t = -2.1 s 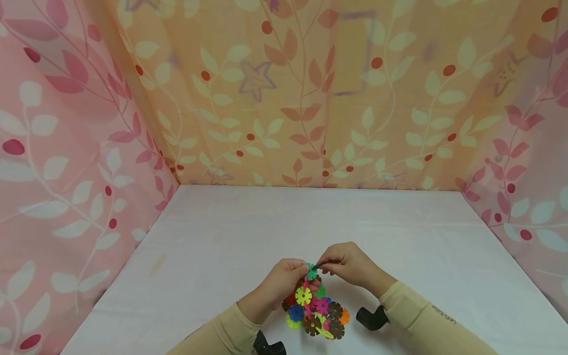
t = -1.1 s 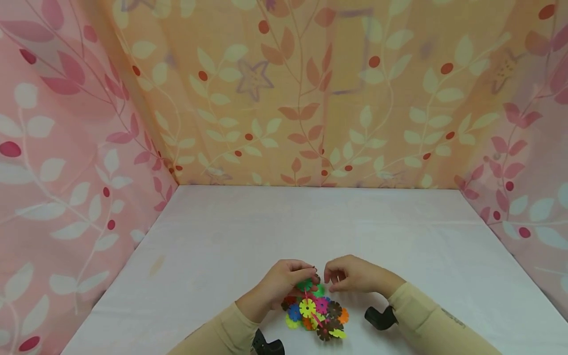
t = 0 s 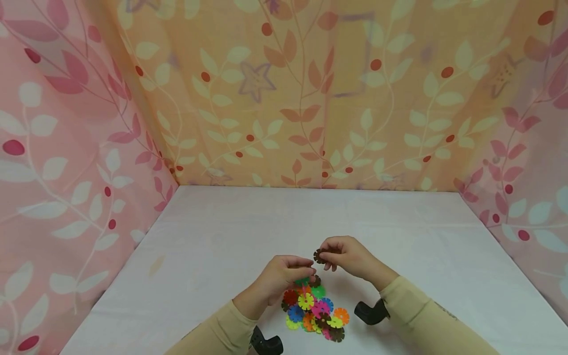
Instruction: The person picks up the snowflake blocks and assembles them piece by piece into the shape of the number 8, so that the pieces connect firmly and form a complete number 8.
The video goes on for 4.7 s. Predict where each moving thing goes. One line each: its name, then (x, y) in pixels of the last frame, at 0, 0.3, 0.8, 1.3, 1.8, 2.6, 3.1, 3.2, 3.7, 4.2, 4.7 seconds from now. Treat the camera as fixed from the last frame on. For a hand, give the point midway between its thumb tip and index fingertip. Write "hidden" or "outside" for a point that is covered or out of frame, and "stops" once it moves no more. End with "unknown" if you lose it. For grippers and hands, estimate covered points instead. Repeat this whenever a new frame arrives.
brown snowflake block: (319, 255) (316, 257) (315, 262) (314, 266) (309, 266) (306, 264) (306, 264) (306, 265) (310, 266) stops
orange snowflake block: (341, 316) (341, 316) (341, 316) (341, 316) (341, 316) (346, 319) (344, 309) (339, 297) (321, 261) stops
right hand: (318, 259) (315, 261) (316, 266) (314, 271) (330, 297) (341, 311) (343, 309) (339, 298) (322, 265) stops

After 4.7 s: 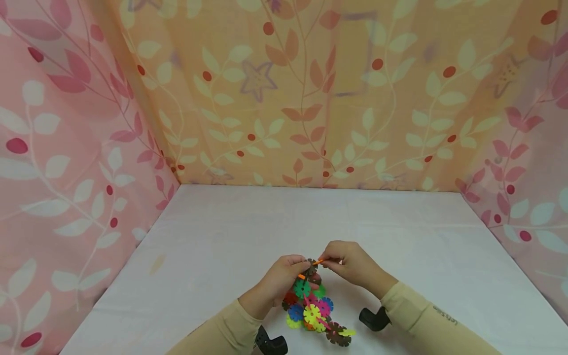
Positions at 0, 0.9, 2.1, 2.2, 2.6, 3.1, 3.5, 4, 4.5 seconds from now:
chain of linked snowflake blocks: (311, 309) (307, 297) (305, 291) (306, 292) (310, 298) (310, 299) (313, 300) (318, 301) (311, 298)
brown snowflake block: (311, 267) (290, 269) (283, 263) (286, 266) (295, 272) hidden hidden hidden (295, 273)
orange snowflake block: (319, 262) (298, 252) (290, 246) (294, 248) (304, 254) (306, 256) (310, 257) (311, 260) (300, 262)
brown snowflake block: (343, 338) (343, 338) (337, 290) (333, 274) (316, 245) (314, 248) (316, 251) (316, 252) (303, 253)
left hand: (314, 269) (301, 258) (293, 253) (296, 254) (307, 259) (310, 261) (314, 261) (316, 262) (303, 256)
right hand: (320, 267) (333, 276) (335, 297) (332, 281) (316, 249) (313, 251) (314, 252) (315, 254) (319, 280)

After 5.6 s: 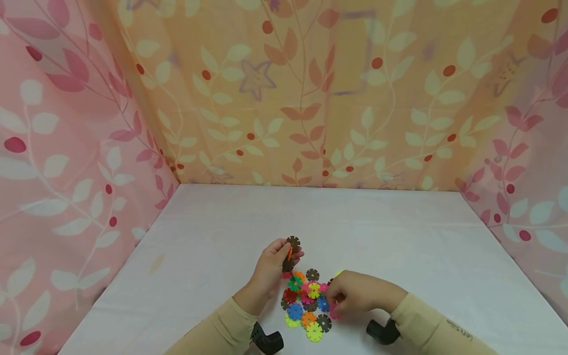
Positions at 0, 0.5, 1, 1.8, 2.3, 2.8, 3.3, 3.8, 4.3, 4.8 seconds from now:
chain of linked snowflake blocks: (303, 286) (307, 292) (305, 293) (304, 296) (315, 297) (307, 292) (309, 292) (309, 293) (312, 296) (313, 296)
brown snowflake block: (288, 265) (291, 266) (292, 267) (296, 273) hidden hidden hidden hidden hidden hidden
orange snowflake block: (290, 253) (294, 254) (296, 256) (300, 260) hidden hidden hidden hidden hidden hidden
brown snowflake block: (293, 244) (298, 245) (301, 246) (304, 252) (302, 282) (295, 281) (293, 281) (296, 285) hidden hidden
pink snowflake block: (334, 310) (315, 250) (312, 241) (314, 247) (308, 252) (297, 249) (295, 249) (300, 251) (304, 254) (308, 257)
brown snowflake block: (324, 322) (324, 322) (324, 322) (324, 322) (324, 322) (324, 322) (326, 325) (332, 287) (316, 246) (316, 248)
left hand: (293, 247) (297, 248) (299, 248) (304, 255) (310, 257) (298, 253) (297, 253) (302, 256) (308, 260) (311, 261)
right hand: (333, 314) (318, 255) (312, 246) (313, 250) (306, 254) (318, 311) (324, 331) (329, 301) (316, 251) (315, 249)

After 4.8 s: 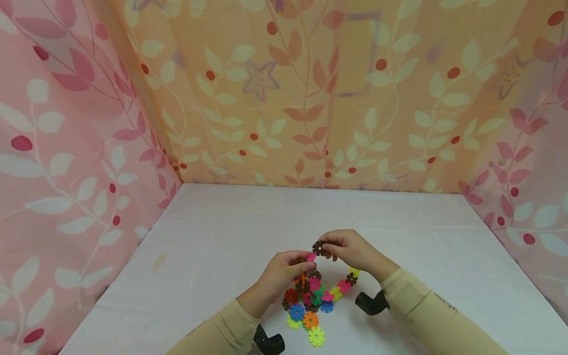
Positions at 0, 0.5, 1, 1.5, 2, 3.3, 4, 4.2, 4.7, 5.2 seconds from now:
chain of linked snowflake blocks: (315, 297) (315, 297) (314, 297) (315, 297) (317, 302) (303, 289) (314, 304) (313, 304) (312, 306) (317, 304)
pink snowflake block: (311, 257) (312, 258) (312, 259) (313, 260) (312, 263) (302, 268) (305, 269) (305, 269) (304, 272) hidden
brown snowflake block: (319, 248) (320, 249) (321, 250) (320, 252) (318, 256) (305, 257) (306, 258) (306, 259) (307, 263) (305, 276)
orange snowflake block: (311, 319) (311, 319) (311, 319) (311, 319) (311, 319) (316, 318) (316, 252) (318, 254) (316, 258) (311, 264)
right hand: (318, 250) (319, 249) (320, 251) (318, 253) (316, 256) (314, 321) (318, 256) (318, 257) (316, 260) (312, 266)

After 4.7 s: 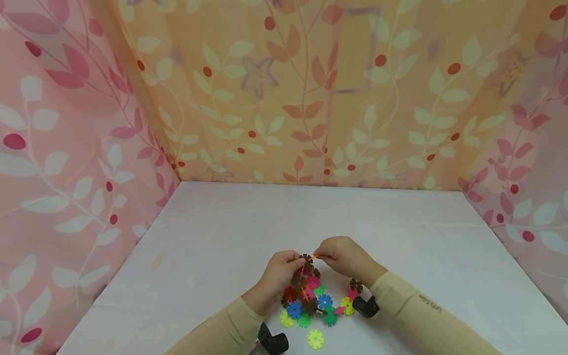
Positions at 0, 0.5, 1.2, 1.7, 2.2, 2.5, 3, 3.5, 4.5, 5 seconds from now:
brown snowflake block: (305, 261) (304, 275) hidden hidden hidden hidden hidden hidden hidden hidden
orange snowflake block: (315, 256) (310, 263) (304, 267) (308, 263) (308, 261) (309, 262) (309, 263) (309, 265) (311, 268) (313, 269)
yellow snowflake block: (316, 339) (316, 339) (316, 339) (318, 341) (315, 320) (314, 270) (329, 287) (325, 276) (318, 264) (325, 253)
left hand: (305, 264) (313, 261) (307, 260) (307, 260) (310, 264) (309, 265) (311, 266) (311, 268) (316, 273) (316, 273)
right hand: (315, 259) (310, 264) (314, 339) (317, 341) (318, 317) (321, 261) (329, 288) (324, 276) (315, 262) (319, 259)

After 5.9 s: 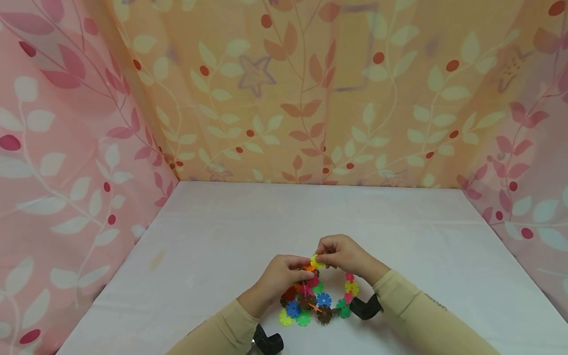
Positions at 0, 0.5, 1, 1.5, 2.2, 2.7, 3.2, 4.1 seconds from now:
orange snowflake block: (310, 267) (302, 270) (299, 270) (299, 268) (298, 270) hidden hidden hidden
yellow snowflake block: (317, 261) (307, 260) (304, 261) (302, 259) (304, 262) (306, 257) (298, 274) (299, 273)
pink snowflake block: (311, 282) (311, 282) (312, 282) (314, 255) (314, 257) (313, 255) (305, 260) (305, 259)
light green snowflake block: (318, 289) (318, 289) (318, 289) (318, 289) (318, 289) (318, 289) (318, 289) (316, 248)
left hand: (314, 271) (305, 266) (302, 266) (301, 264) (302, 266) (310, 263) stops
right hand: (314, 261) (313, 266) (313, 281) (314, 260) (312, 262) (313, 258) (318, 280) (317, 249)

